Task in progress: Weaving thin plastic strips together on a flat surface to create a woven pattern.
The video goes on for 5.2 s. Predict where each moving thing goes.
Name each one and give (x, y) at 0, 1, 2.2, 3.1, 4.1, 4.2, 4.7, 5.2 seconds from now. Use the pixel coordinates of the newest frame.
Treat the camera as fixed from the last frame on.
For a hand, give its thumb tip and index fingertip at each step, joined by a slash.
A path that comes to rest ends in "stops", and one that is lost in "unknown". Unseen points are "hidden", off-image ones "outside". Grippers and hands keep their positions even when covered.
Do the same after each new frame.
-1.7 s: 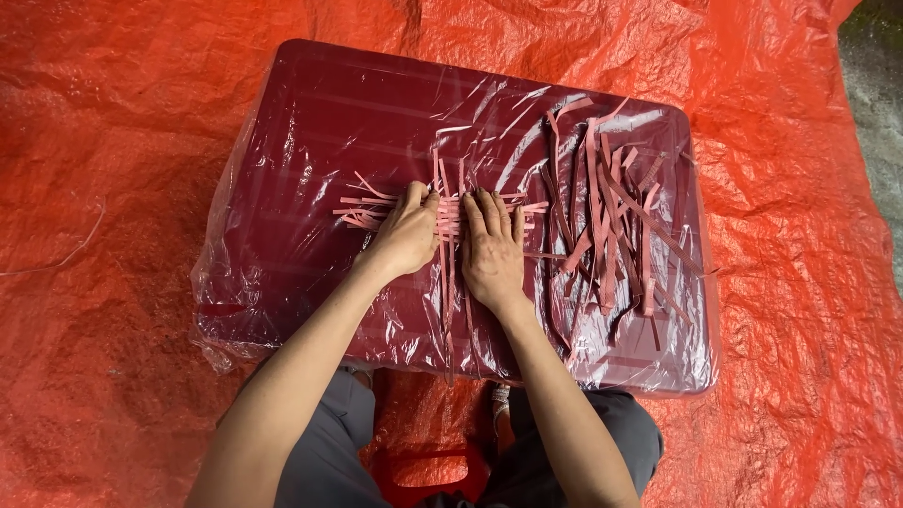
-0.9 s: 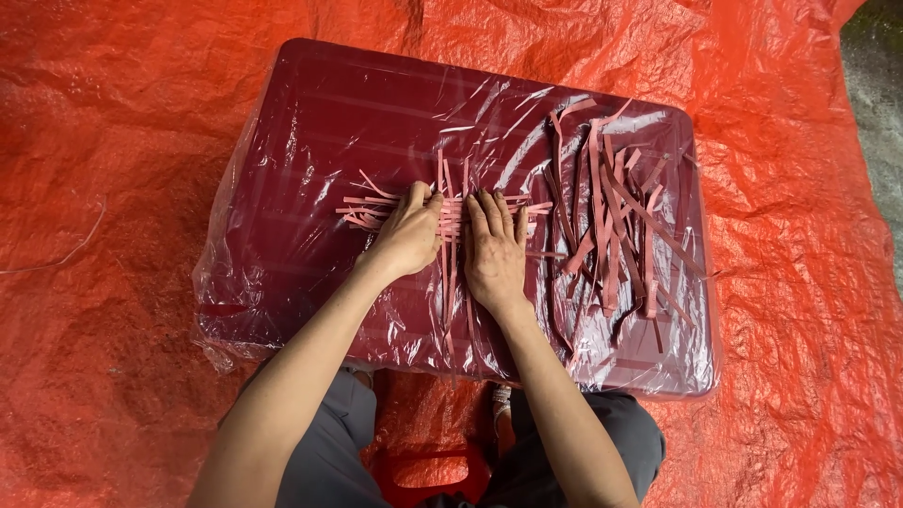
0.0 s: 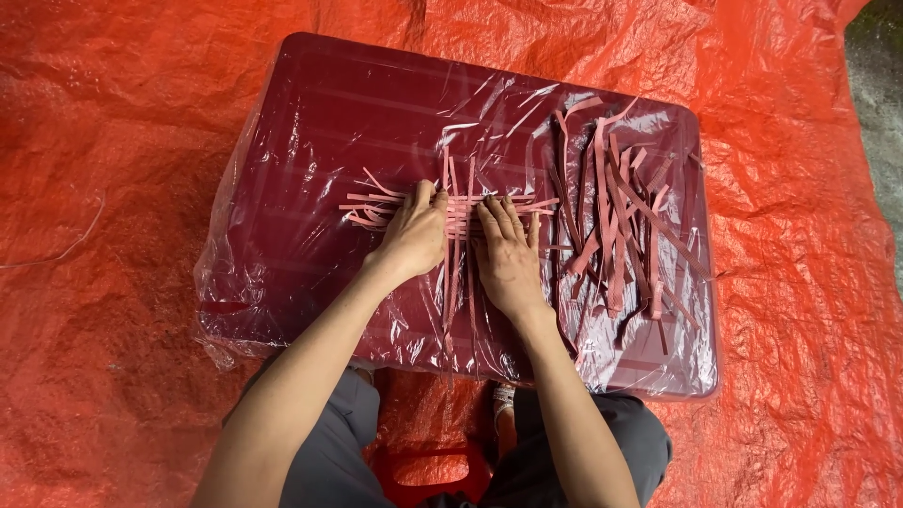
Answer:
thin pink plastic strip: hidden (491, 196) (529, 219) (438, 148) (447, 162) (450, 167) (440, 154) (454, 165)
left hand: (432, 243)/(438, 201) (446, 223)/(457, 197) (527, 234)/(534, 218) (421, 163)/(432, 154) (454, 168)/(458, 163) (459, 184)/(464, 177) (450, 170)/(454, 170) (452, 166)/(457, 160)
right hand: (478, 254)/(480, 215) (532, 221)/(528, 199) (513, 230)/(518, 236) (423, 248)/(452, 204) (421, 253)/(451, 210) (428, 258)/(458, 218) (417, 255)/(446, 209) (421, 252)/(450, 208)

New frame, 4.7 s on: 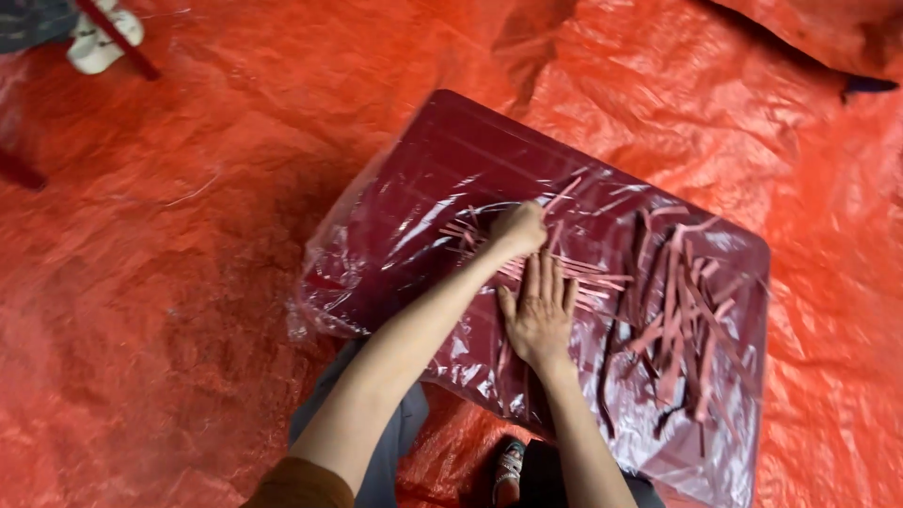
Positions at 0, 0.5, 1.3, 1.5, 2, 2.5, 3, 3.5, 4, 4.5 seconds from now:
thin pink plastic strip: (538, 213) (546, 226) (530, 240) (529, 241) (538, 242) (531, 248) (533, 250) stops
left hand: (543, 229)/(545, 229) (545, 226)/(549, 223) (526, 234)/(536, 239) (524, 238)/(535, 241) (527, 248)/(542, 233) (517, 250)/(529, 248) (521, 250)/(536, 251) (519, 244)/(530, 242) (521, 249)/(529, 248) (521, 243)/(538, 244)

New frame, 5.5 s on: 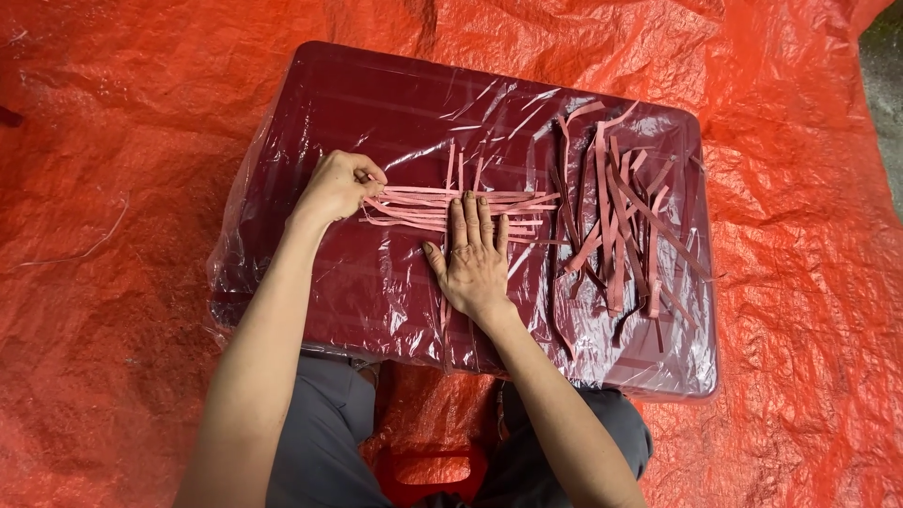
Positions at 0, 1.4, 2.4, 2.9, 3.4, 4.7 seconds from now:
left hand: (379, 189)/(384, 178) (444, 237)/(446, 196) (447, 233)/(446, 191) (445, 235)/(446, 192) (447, 235)/(450, 193) (440, 244)/(448, 194)
right hand: (425, 243)/(456, 202) (475, 239)/(485, 200) (480, 239)/(485, 194) (478, 240)/(486, 193) (461, 241)/(470, 204) (459, 247)/(468, 195)

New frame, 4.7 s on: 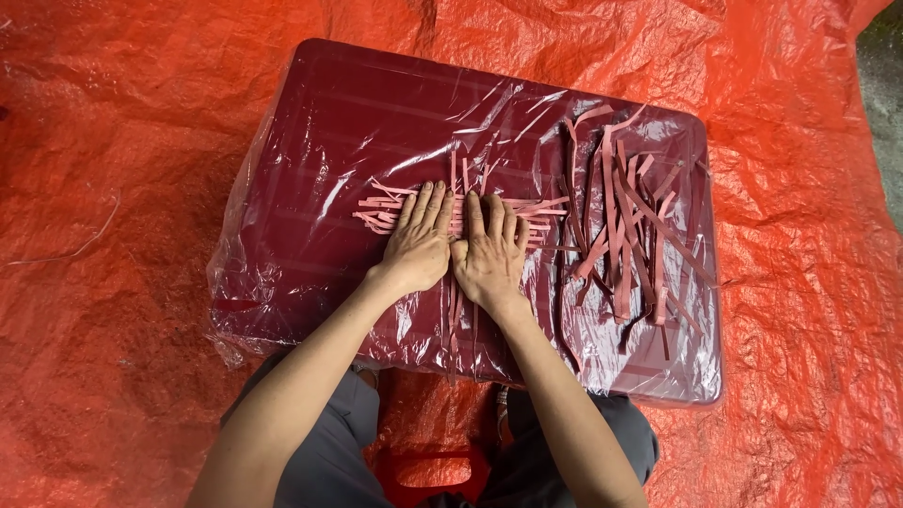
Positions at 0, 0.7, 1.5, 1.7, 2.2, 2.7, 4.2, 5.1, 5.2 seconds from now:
long pink plastic strip: (610, 203) (610, 203) (610, 203) (610, 203) (610, 203) (610, 203) (601, 163) (559, 157) (533, 149)
left hand: (442, 247)/(450, 196) (442, 243)/(449, 196) (440, 222)/(450, 179) (435, 197)/(450, 184) (447, 220)/(468, 203) (443, 220)/(463, 206) (597, 182)/(582, 180) (527, 243)/(568, 229) (524, 259)/(569, 248)
right hand: (462, 250)/(472, 197) (461, 248)/(469, 197) (543, 221)/(539, 171) (539, 234)/(521, 220) (464, 266)/(480, 244) (455, 275)/(469, 243) (714, 238)/(702, 232) (554, 274)/(542, 264) (551, 270)/(536, 264)

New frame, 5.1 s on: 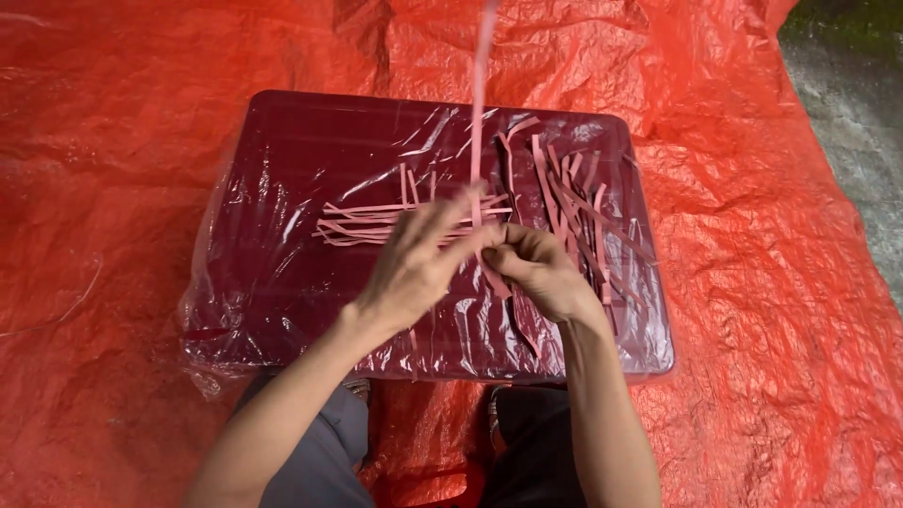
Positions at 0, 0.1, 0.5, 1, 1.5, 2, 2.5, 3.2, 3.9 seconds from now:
long pink plastic strip: (477, 155) (450, 150) (436, 266) (439, 305) (434, 306) (430, 312) (432, 313) (433, 307) (441, 305)
left hand: (459, 232)/(487, 212) (461, 248)/(492, 230) (429, 293)/(439, 267) (445, 284)/(446, 279) (430, 276)/(437, 264) (426, 281)/(433, 280) (420, 282)/(427, 279) (422, 281)/(431, 277) (434, 287)/(433, 284)
right hand: (488, 257)/(479, 251) (483, 253)/(472, 250) (481, 271)/(470, 226) (455, 254)/(456, 242) (446, 268)/(444, 269) (439, 279)/(435, 277) (439, 280)/(436, 281) (438, 270)/(436, 274) (448, 271)/(441, 271)

